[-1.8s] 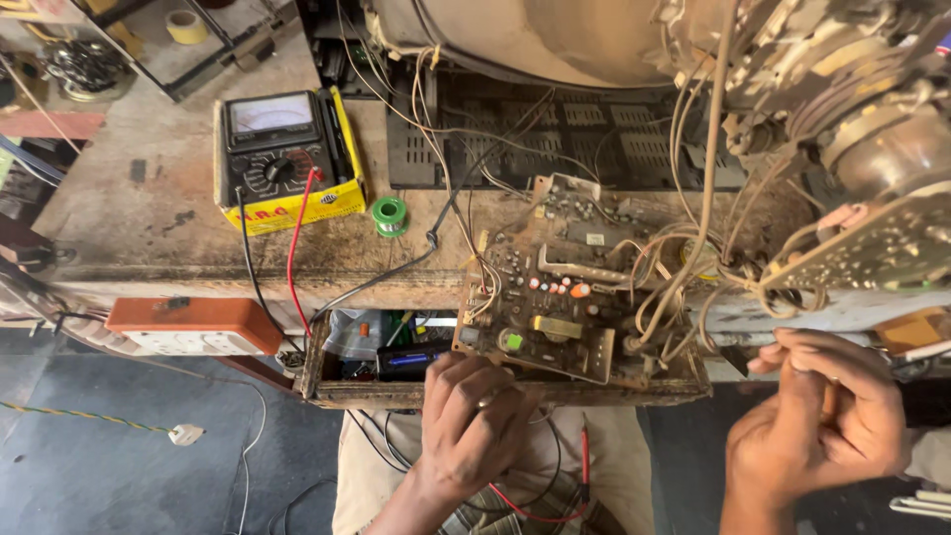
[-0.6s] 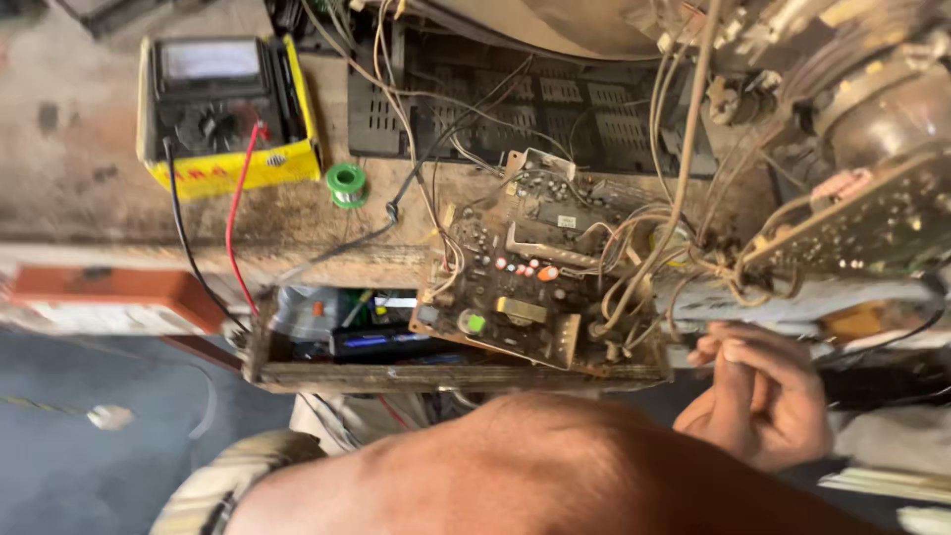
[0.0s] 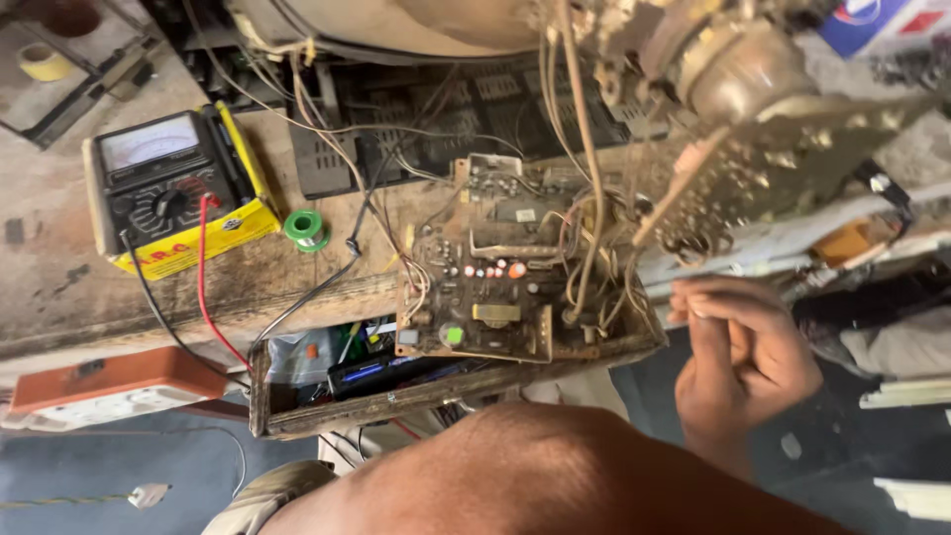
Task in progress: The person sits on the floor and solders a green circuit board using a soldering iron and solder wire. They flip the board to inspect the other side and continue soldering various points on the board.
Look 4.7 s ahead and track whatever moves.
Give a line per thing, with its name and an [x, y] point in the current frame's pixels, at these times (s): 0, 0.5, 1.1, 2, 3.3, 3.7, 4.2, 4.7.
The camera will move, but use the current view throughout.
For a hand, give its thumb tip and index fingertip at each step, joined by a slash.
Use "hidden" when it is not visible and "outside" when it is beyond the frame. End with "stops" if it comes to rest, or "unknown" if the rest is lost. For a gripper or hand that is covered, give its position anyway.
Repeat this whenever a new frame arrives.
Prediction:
green circuit board: [498, 267] [498, 267] [498, 267] [474, 276] [487, 259] [413, 341] [435, 276] [483, 257]
left hand: [597, 515]/[582, 475] [575, 487]/[557, 430] [595, 506]/[599, 441] [509, 424]/[518, 380] [365, 237]/[376, 161] [234, 381]/[238, 308] [301, 225]/[330, 193] [378, 188]/[397, 180]
right hand: [708, 303]/[713, 298] [747, 274]/[742, 280] [710, 286]/[714, 286] [622, 226]/[641, 184] [600, 285]/[584, 280] [556, 377]/[553, 351] [571, 268]/[567, 276] [590, 273]/[564, 279]

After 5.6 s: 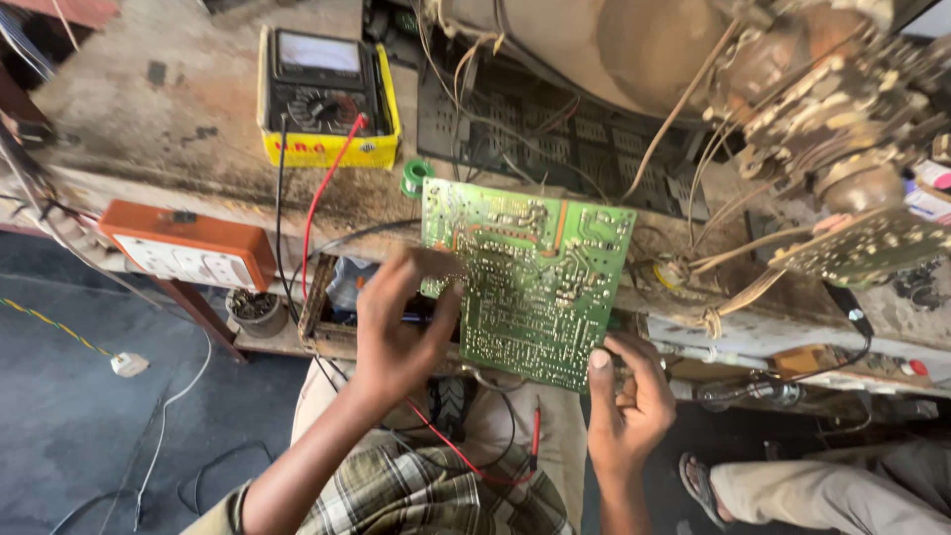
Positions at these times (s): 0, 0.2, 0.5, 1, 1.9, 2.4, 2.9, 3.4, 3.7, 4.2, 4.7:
green circuit board: [528, 282] [527, 278] [525, 279] [529, 270] [526, 264] [529, 261] [530, 258] [532, 258] [536, 258] [535, 261] [551, 262]
left hand: [451, 288]/[450, 271] [460, 363]/[460, 338] [477, 367]/[455, 317] [478, 365]/[458, 310] [478, 366]/[452, 309] [479, 364]/[456, 310] [479, 364]/[455, 310] [479, 365]/[456, 311] [482, 367]/[457, 313] [481, 369]/[456, 313] [499, 367]/[475, 316]
right hand: [599, 355]/[609, 337] [603, 356]/[610, 340] [595, 358]/[604, 341] [601, 347]/[609, 329] [600, 337]/[610, 320] [602, 337]/[612, 320] [603, 334]/[611, 319] [605, 335]/[613, 321] [606, 337]/[613, 326] [605, 338]/[614, 325] [629, 342]/[637, 329]

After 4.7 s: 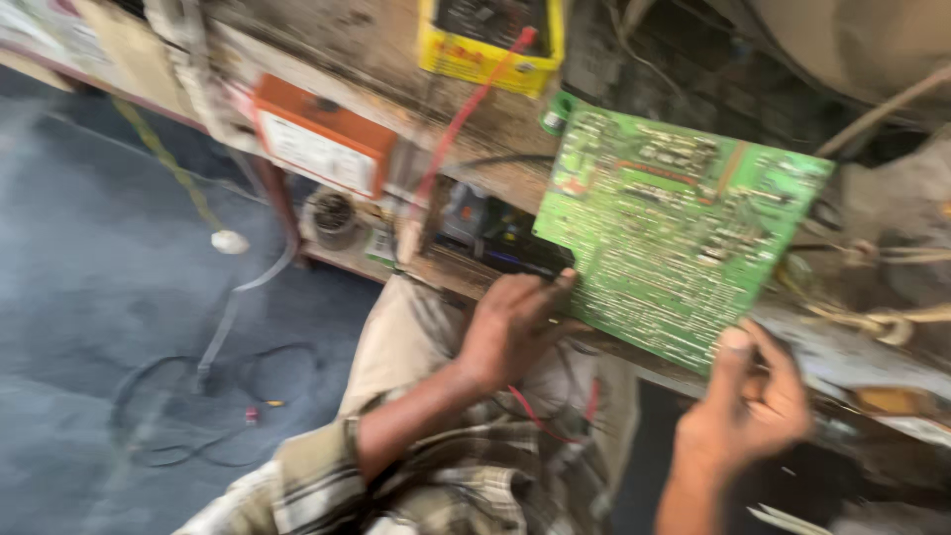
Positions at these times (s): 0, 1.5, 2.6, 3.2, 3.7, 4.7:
green circuit board: [672, 235] [646, 208] [652, 216] stops
left hand: [575, 331]/[568, 272] [545, 302]/[541, 246] [552, 308]/[551, 251] stops
right hand: [742, 338]/[749, 328] [694, 313]/[701, 307] [692, 327]/[701, 319] [695, 327]/[704, 318] stops

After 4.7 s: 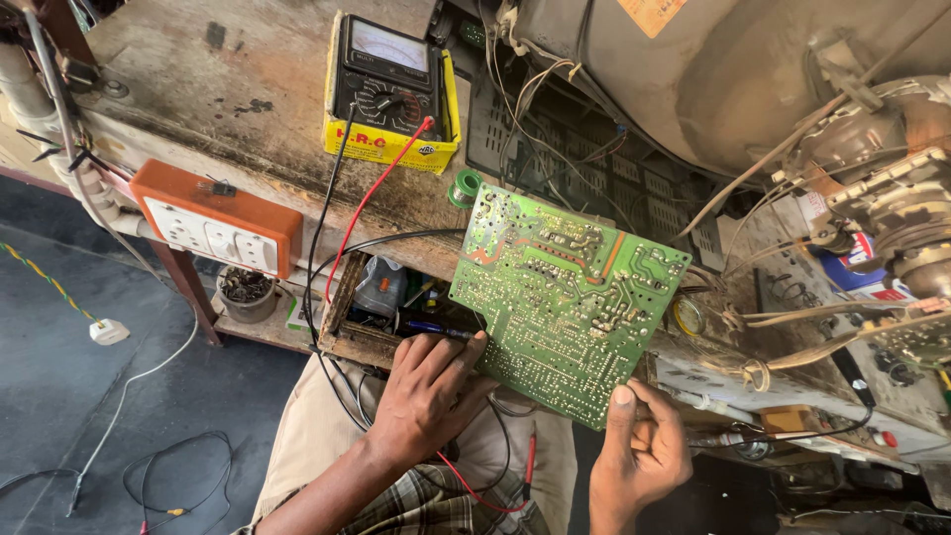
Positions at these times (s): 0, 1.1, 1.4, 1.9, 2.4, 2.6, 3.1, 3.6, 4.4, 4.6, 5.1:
green solder wire spool: [464, 187] [471, 194] [482, 180] [481, 283] [541, 343] [545, 348] [551, 368] [519, 382] [475, 338] [474, 337] [466, 330]
soldering iron with black handle: [848, 367] [897, 408] [906, 415] [938, 405] [826, 450] [761, 476] [630, 339] [635, 345] [664, 384] [693, 407] [671, 417]
left hand: [490, 388]/[480, 332] [461, 201]/[472, 176] [465, 201]/[478, 162] [475, 304]/[480, 268] [545, 371]/[549, 335] [550, 372]/[555, 338] [539, 371]/[564, 351] [566, 413]/[546, 386] [516, 328]/[498, 331] [516, 325]/[499, 325] [512, 315]/[489, 317]
right hand: [623, 395]/[633, 383] [805, 375]/[812, 375] [866, 386]/[863, 407] [918, 399]/[895, 402] [871, 472]/[874, 470] [753, 495]/[765, 479] [595, 403]/[637, 385] [609, 390]/[646, 378] [684, 425]/[712, 402] [742, 469]/[742, 441] [727, 445]/[724, 450]

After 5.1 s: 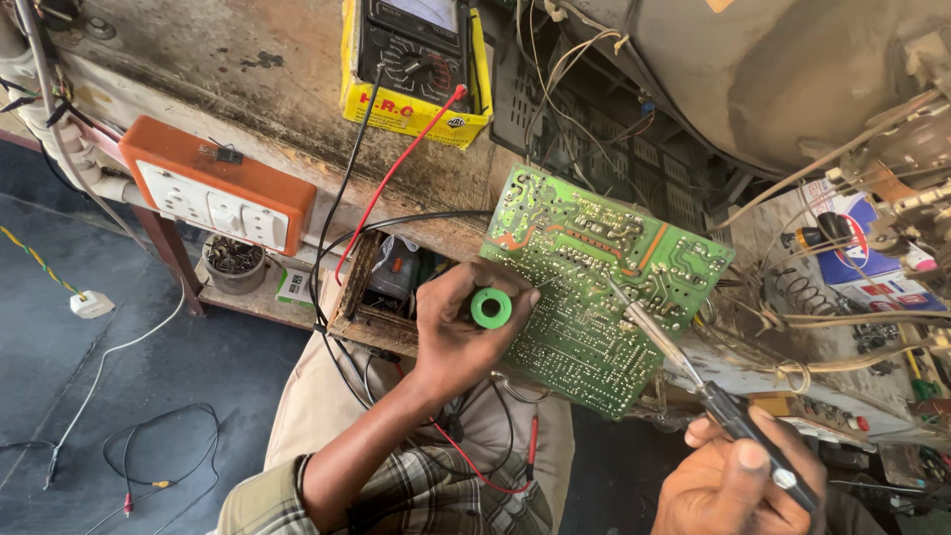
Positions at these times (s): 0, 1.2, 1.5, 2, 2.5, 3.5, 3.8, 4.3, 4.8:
soldering iron with black handle: [719, 404] [676, 380] [675, 379] [676, 380] [673, 378] [680, 385] [674, 380] stops
right hand: [749, 430]/[756, 436] [697, 421]/[719, 394] [697, 419]/[716, 394] [699, 416]/[713, 392] [699, 416]/[718, 391] [708, 426]/[710, 399] [703, 419]/[711, 390] [691, 412]/[704, 391] [690, 416]/[703, 393]

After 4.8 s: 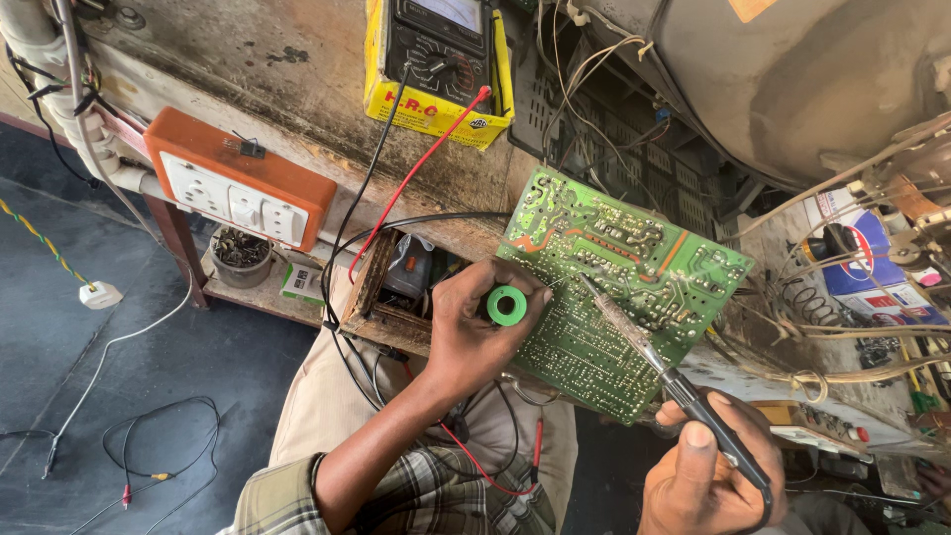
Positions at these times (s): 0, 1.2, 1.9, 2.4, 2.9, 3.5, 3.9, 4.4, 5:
soldering iron with black handle: [679, 388] [676, 393] [673, 393] [667, 385] [676, 391] [670, 387] [669, 387] [677, 392] [722, 407]
right hand: [701, 427]/[714, 404] [699, 431]/[719, 406] [697, 434]/[724, 407] [686, 421]/[712, 397] [694, 430]/[720, 401] [686, 419]/[707, 395] [687, 419]/[707, 392] [700, 430]/[720, 401] [768, 461]/[754, 422]

